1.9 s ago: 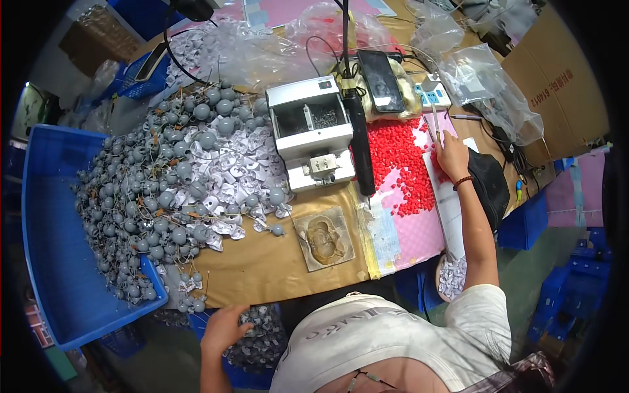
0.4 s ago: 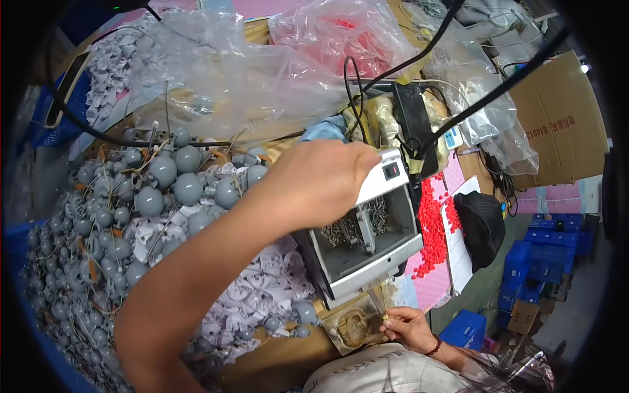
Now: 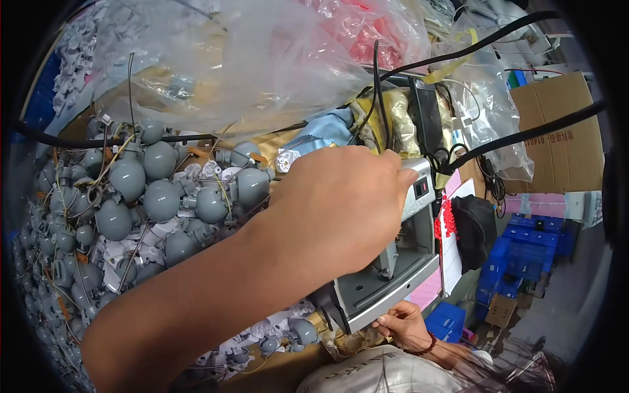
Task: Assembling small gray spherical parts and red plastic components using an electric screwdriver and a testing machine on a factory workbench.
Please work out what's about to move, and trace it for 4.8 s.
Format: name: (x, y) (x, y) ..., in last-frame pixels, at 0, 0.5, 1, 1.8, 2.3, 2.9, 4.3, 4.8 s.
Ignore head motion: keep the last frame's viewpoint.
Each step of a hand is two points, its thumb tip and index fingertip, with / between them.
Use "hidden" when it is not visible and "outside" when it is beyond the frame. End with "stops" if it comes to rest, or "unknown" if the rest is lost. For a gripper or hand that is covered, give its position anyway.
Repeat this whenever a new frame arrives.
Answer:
left hand: (400, 176)/(387, 177) (404, 178)/(387, 181) (394, 184)/(382, 188) (408, 180)/(389, 181) (404, 180)/(378, 184) (403, 198)/(369, 166) (414, 205)/(370, 190) (411, 208)/(364, 200)
right hand: (381, 320)/(377, 308) (379, 312)/(379, 310) (380, 312)/(379, 312) (378, 312)/(378, 311) (372, 313)/(372, 316) (373, 332)/(360, 329) (375, 319)/(365, 325) (377, 314)/(369, 324)

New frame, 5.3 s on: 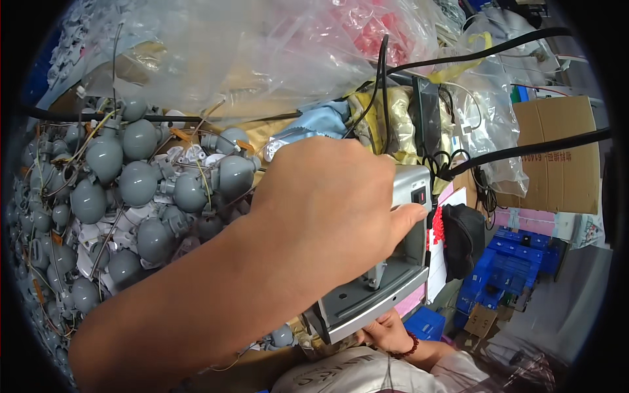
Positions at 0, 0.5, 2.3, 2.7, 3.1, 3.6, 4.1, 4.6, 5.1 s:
flat metal file with red handle and yellow tape: hidden hidden (420, 319) (492, 292) (450, 275) (516, 269) (389, 306) (384, 309) (383, 306)
left hand: (405, 210)/(355, 199) (406, 213)/(356, 201) (400, 210)/(359, 187) (412, 201)/(374, 158) (406, 200)/(363, 179) (409, 200)/(353, 194) (411, 195)/(370, 186) (406, 194)/(373, 180) (403, 193)/(373, 176)
right hand: (358, 320)/(347, 327) (354, 319)/(349, 333) (416, 335)/(408, 323) (520, 315)/(496, 307) (472, 292)/(452, 278) (544, 257)/(524, 268) (392, 337)/(395, 318) (381, 327)/(395, 320) (389, 314)/(390, 314)

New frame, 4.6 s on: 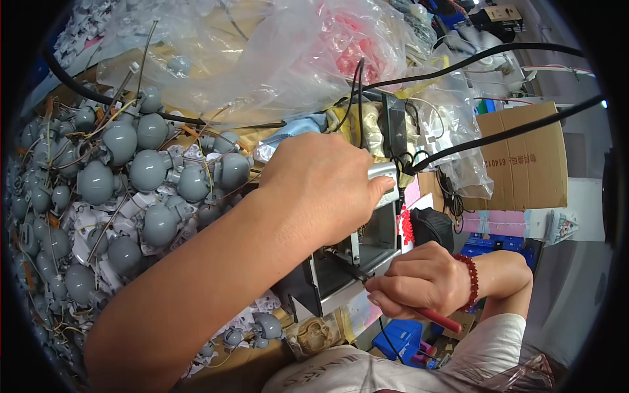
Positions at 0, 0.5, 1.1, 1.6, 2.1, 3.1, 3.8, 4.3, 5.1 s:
flat metal file with red handle and yellow tape: (368, 281) (366, 280) (474, 241) (385, 225) (390, 239) (370, 229) (381, 230) (379, 226) (362, 330)
left hand: (378, 185)/(350, 177) (375, 183)/(350, 174) (372, 182)/(350, 173) (371, 181)/(348, 172) (370, 180)/(348, 171) (371, 180)/(348, 171) (375, 179)/(349, 169) (372, 180)/(347, 171) (369, 174)/(341, 158)
right hand: (368, 298)/(379, 289) (372, 287)/(373, 287) (484, 254)/(474, 256) (404, 242)/(393, 234) (406, 252)/(401, 246) (401, 242)/(390, 235) (400, 245)/(391, 237) (407, 244)/(395, 235) (371, 342)/(364, 326)

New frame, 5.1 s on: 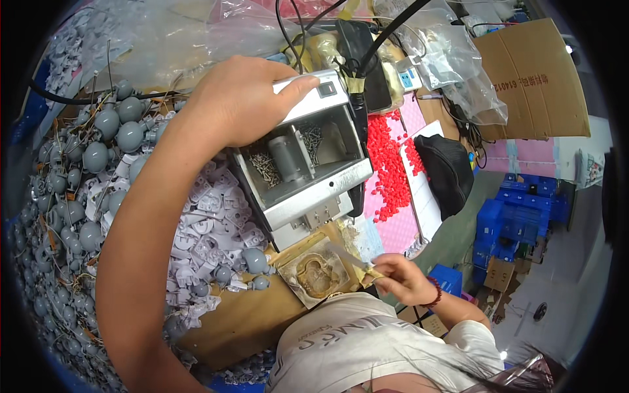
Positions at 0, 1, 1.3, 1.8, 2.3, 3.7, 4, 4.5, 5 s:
flat metal file with red handle and yellow tape: (369, 269) (351, 269) (354, 272) (350, 268) (343, 264) (335, 253) (333, 253) hidden hidden
right hand: (380, 283)/(370, 264) (356, 279)/(346, 263) (360, 284)/(350, 268) (356, 281)/(348, 264) (349, 276)/(341, 260) (335, 259)/(330, 254) (335, 257)/(329, 252) (333, 250)/(327, 249) (338, 258)/(333, 256)

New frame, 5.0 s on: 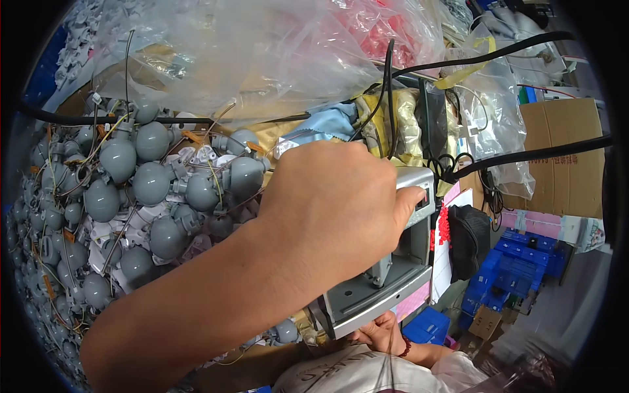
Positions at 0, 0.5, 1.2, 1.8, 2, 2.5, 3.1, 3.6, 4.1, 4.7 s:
flat metal file with red handle and yellow tape: hidden hidden (355, 309) (349, 308) (352, 345) (476, 320) (484, 307) (466, 272) (442, 252) (439, 248)
left hand: (406, 196)/(362, 198) (398, 200)/(364, 189) (391, 187)/(357, 178) (378, 180)/(331, 182) (362, 175)/(309, 180) (388, 172)/(356, 165) (389, 195)/(380, 189) (387, 181)/(370, 186) (385, 190)/(373, 189) (388, 185)/(371, 188)
right hand: (357, 323)/(353, 320) (355, 321)/(350, 330) (350, 312)/(335, 319) (346, 325)/(335, 332) (351, 348)/(342, 354) (488, 333)/(469, 339) (521, 339)/(497, 319) (487, 278)/(481, 278) (464, 261)/(448, 257) (459, 260)/(446, 254)

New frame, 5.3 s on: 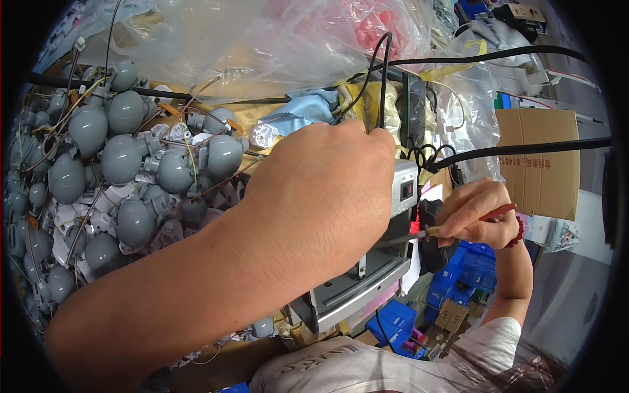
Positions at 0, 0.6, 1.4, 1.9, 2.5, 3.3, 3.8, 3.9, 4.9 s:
flat metal file with red handle and yellow tape: (429, 232) (433, 244) (382, 310) (364, 302) (376, 296) (417, 308) (356, 327) (355, 325) (335, 326)
left hand: (372, 169)/(352, 174) (376, 165)/(354, 172) (358, 181)/(357, 163) (364, 150)/(349, 156) (358, 157)/(351, 156) (364, 128)/(346, 121) (352, 120)/(334, 118) (351, 120)/(334, 119) (358, 126)/(338, 123)
right hand: (456, 240)/(441, 239) (466, 247)/(447, 247) (407, 320)/(403, 308) (407, 327)/(368, 329) (415, 316)/(395, 315) (441, 337)/(425, 330) (366, 341)/(357, 324) (364, 340)/(354, 322) (343, 341)/(336, 325)

